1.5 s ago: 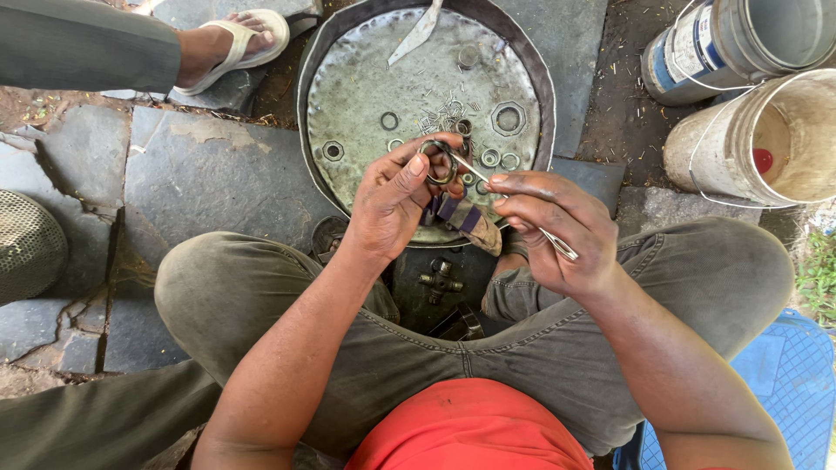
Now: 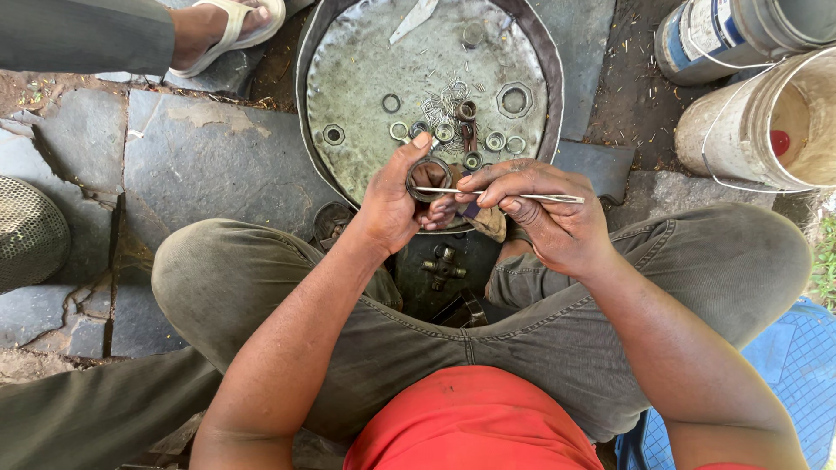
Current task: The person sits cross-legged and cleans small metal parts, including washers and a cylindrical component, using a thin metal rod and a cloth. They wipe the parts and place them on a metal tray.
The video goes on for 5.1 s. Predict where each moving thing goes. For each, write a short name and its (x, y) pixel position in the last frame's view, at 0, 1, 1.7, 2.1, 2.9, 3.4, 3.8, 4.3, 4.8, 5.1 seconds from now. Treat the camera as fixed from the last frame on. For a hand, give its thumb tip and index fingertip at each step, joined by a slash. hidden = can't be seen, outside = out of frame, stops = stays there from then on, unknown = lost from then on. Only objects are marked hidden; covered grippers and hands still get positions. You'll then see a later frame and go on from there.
metal bearing ring: (428, 179) (433, 183) (435, 181) (434, 175) (449, 155) (452, 152) (448, 149) (449, 148) (438, 142) (441, 144)
thin metal rod with an eye: (500, 195) (499, 211) (491, 230) (484, 216) (500, 197) (523, 152) (527, 150) (479, 208) (494, 216) (540, 177)
left hand: (421, 134)/(448, 192) (420, 138)/(440, 188) (422, 137)/(446, 198) (418, 138)/(448, 191) (420, 131)/(467, 152) (420, 134)/(470, 144) (419, 133)/(466, 128) (435, 140)/(459, 132) (419, 132)/(448, 119) (415, 131)/(457, 120)
right hand: (497, 202)/(482, 199) (491, 221)/(478, 215) (474, 237)/(467, 223) (483, 225)/(463, 212) (489, 197)/(482, 179) (533, 155)/(509, 146) (545, 150)/(519, 145) (477, 216)/(461, 199) (488, 221)/(478, 208) (529, 182)/(519, 169)

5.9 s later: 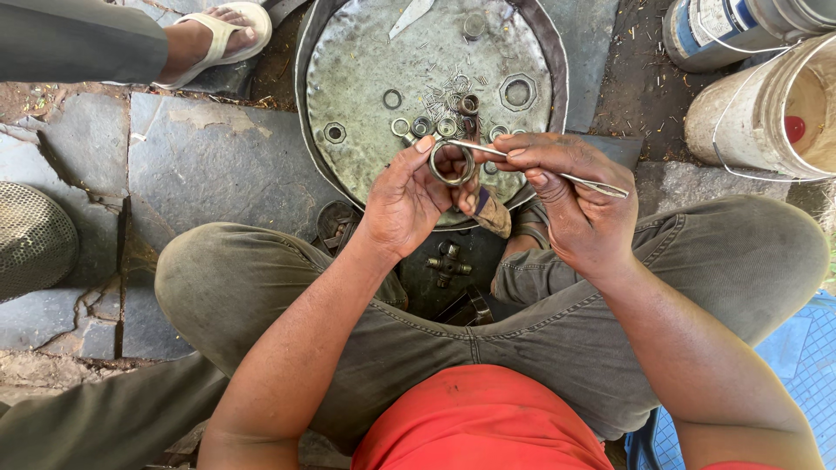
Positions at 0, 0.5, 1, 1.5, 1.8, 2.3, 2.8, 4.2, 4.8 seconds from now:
metal bearing ring: (452, 162) (447, 156) (451, 144) (436, 127) (438, 133) (437, 133) (425, 139) (427, 157) (418, 157)
thin metal rod with an eye: (536, 167) (535, 167) (503, 188) (514, 162) (508, 179) (476, 213) (539, 197) (511, 163) (494, 179)
left hand: (422, 141)/(457, 151) (423, 136)/(465, 145) (441, 142)/(456, 124) (428, 136)/(436, 109) (426, 134)/(438, 111) (423, 134)/(437, 112) (400, 130)/(440, 116) (397, 130)/(450, 152) (390, 128)/(440, 160)
right hand: (526, 167)/(514, 158) (532, 171)/(518, 157) (502, 196)/(487, 178) (522, 171)/(503, 159) (510, 186)/(497, 169) (485, 230)/(458, 213) (525, 194)/(518, 187) (515, 162)/(497, 159) (498, 184)/(475, 172)

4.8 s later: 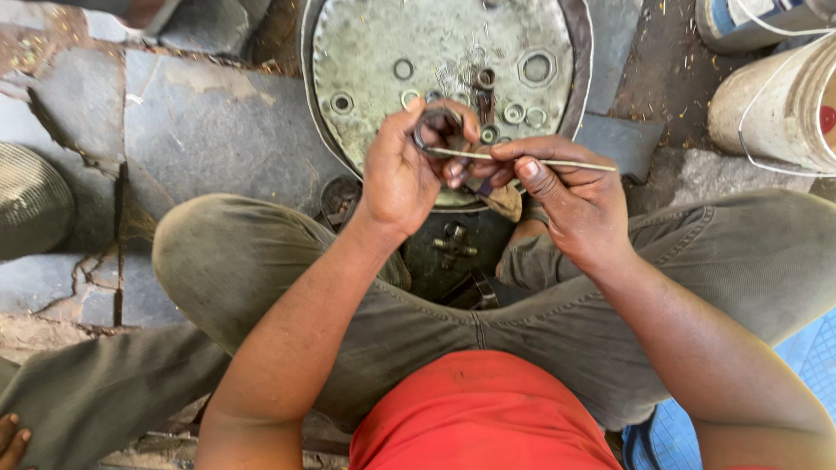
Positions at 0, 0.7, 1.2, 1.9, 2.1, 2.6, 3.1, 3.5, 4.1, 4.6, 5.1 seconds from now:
metal bearing ring: (439, 132) (442, 137) (446, 139) (448, 137) (447, 140) (443, 144) (447, 144) (447, 141) (455, 134) (454, 131) (455, 127)
thin metal rod with an eye: (520, 159) (518, 162) (518, 165) (521, 159) (520, 162) (518, 165) (523, 157) (528, 147) (497, 205) (509, 204) (553, 165)
left hand: (411, 99)/(463, 136) (418, 103)/(465, 139) (422, 106)/(470, 143) (422, 104)/(473, 138) (422, 106)/(470, 140) (421, 107)/(466, 148) (426, 108)/(470, 149) (423, 104)/(471, 144) (437, 102)/(478, 138) (430, 102)/(477, 130) (427, 104)/(479, 114)
right hand: (524, 165)/(499, 151) (518, 172)/(498, 151) (512, 174)/(493, 153) (520, 172)/(499, 148) (516, 172)/(495, 152) (514, 173)/(491, 157) (526, 161)/(497, 151) (544, 148)/(508, 144) (497, 210)/(476, 191) (516, 210)/(492, 188) (536, 165)/(527, 149)

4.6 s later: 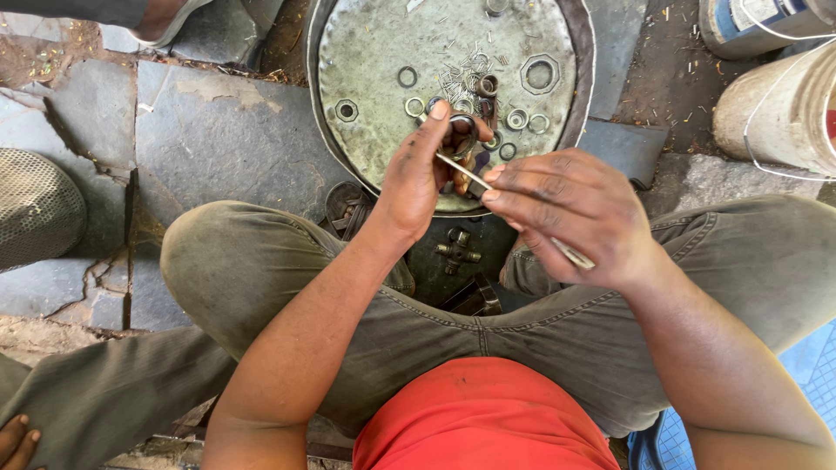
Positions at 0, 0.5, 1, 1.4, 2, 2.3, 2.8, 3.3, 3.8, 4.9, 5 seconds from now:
metal bearing ring: (458, 136) (460, 132) (460, 135) (464, 136) (460, 141) (458, 139) (471, 142) (468, 134) (491, 146) (505, 142) (508, 138)
thin metal rod with an eye: (513, 210) (558, 172) (558, 170) (557, 169) (565, 165) (560, 171) (560, 167) (555, 179) (542, 157) (561, 157) (568, 154)
left hand: (435, 107)/(482, 136) (433, 109)/(484, 119) (439, 114)/(483, 125) (446, 116)/(483, 127) (446, 118)/(483, 127) (443, 119)/(482, 124) (453, 126)/(492, 120) (449, 125)/(484, 108) (492, 155)/(490, 145) (494, 159)/(506, 159) (501, 170)/(513, 157)
right hand: (520, 216)/(497, 193) (541, 171)/(533, 156) (538, 168)/(529, 152) (540, 169)/(531, 153) (548, 164)/(535, 155) (542, 171)/(529, 162) (549, 174)/(532, 155) (540, 184)/(529, 173) (517, 170)/(522, 143) (533, 149)/(519, 150) (539, 141)/(522, 148)

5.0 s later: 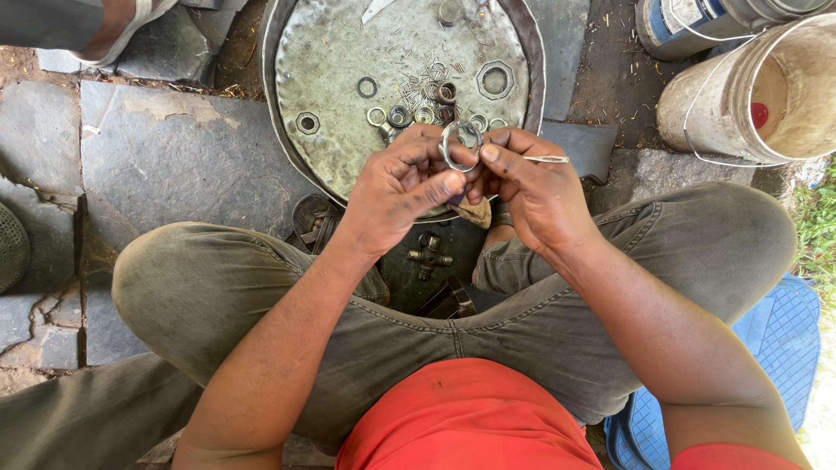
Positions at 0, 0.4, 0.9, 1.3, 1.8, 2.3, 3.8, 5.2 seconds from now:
metal bearing ring: (461, 146) (403, 120) (400, 118) (404, 123) (408, 128) (406, 124) (410, 110) (407, 97)
thin metal rod with an eye: (519, 158) (517, 131) (493, 121) (489, 122) (477, 129) (469, 137) (474, 132) (460, 134)
left hand: (456, 177)/(467, 164) (412, 139)/(426, 140) (361, 108)/(393, 122) (380, 92)/(397, 133) (388, 98)/(404, 141) (386, 95)/(404, 135) (385, 97)/(412, 115) (393, 90)/(411, 95)
right hand: (491, 147)/(476, 155) (524, 134)/(494, 118) (511, 150)/(504, 117) (495, 134)/(495, 119) (484, 136)/(481, 120) (474, 141)/(473, 125) (477, 135)/(476, 125) (471, 143)/(462, 134)

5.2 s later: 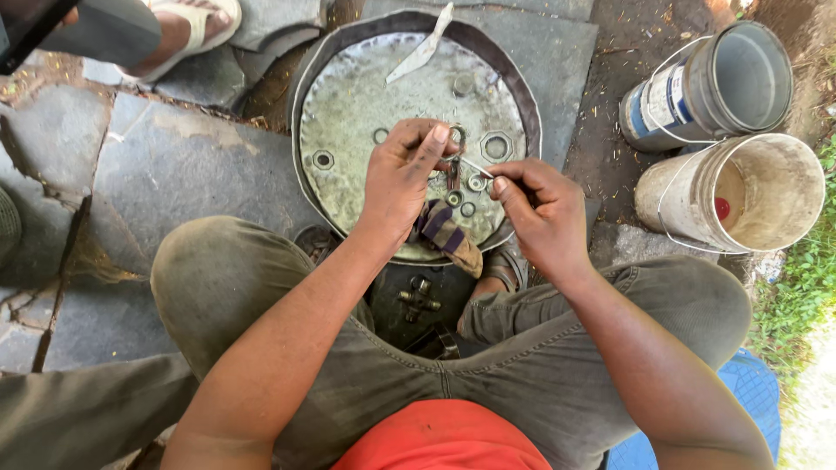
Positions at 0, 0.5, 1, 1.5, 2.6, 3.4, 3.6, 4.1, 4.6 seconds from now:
thin metal rod with an eye: (489, 175) (461, 190) (460, 189) (465, 190) (504, 162) (497, 167) (497, 169) (480, 178) (488, 172)
left hand: (440, 133)/(450, 140) (448, 134)/(458, 144) (441, 132)/(455, 139) (446, 141)/(462, 151) (430, 127)/(445, 156) (448, 140)/(459, 154) (444, 140)/(453, 156) (438, 137)/(449, 153) (438, 133)/(447, 149)
right hand: (497, 184)/(490, 176) (470, 199)/(465, 182) (469, 199)/(465, 184) (470, 199)/(466, 181) (515, 172)/(510, 157) (507, 179)/(503, 165) (506, 181)/(503, 167) (487, 188)/(485, 177) (498, 186)/(495, 173)

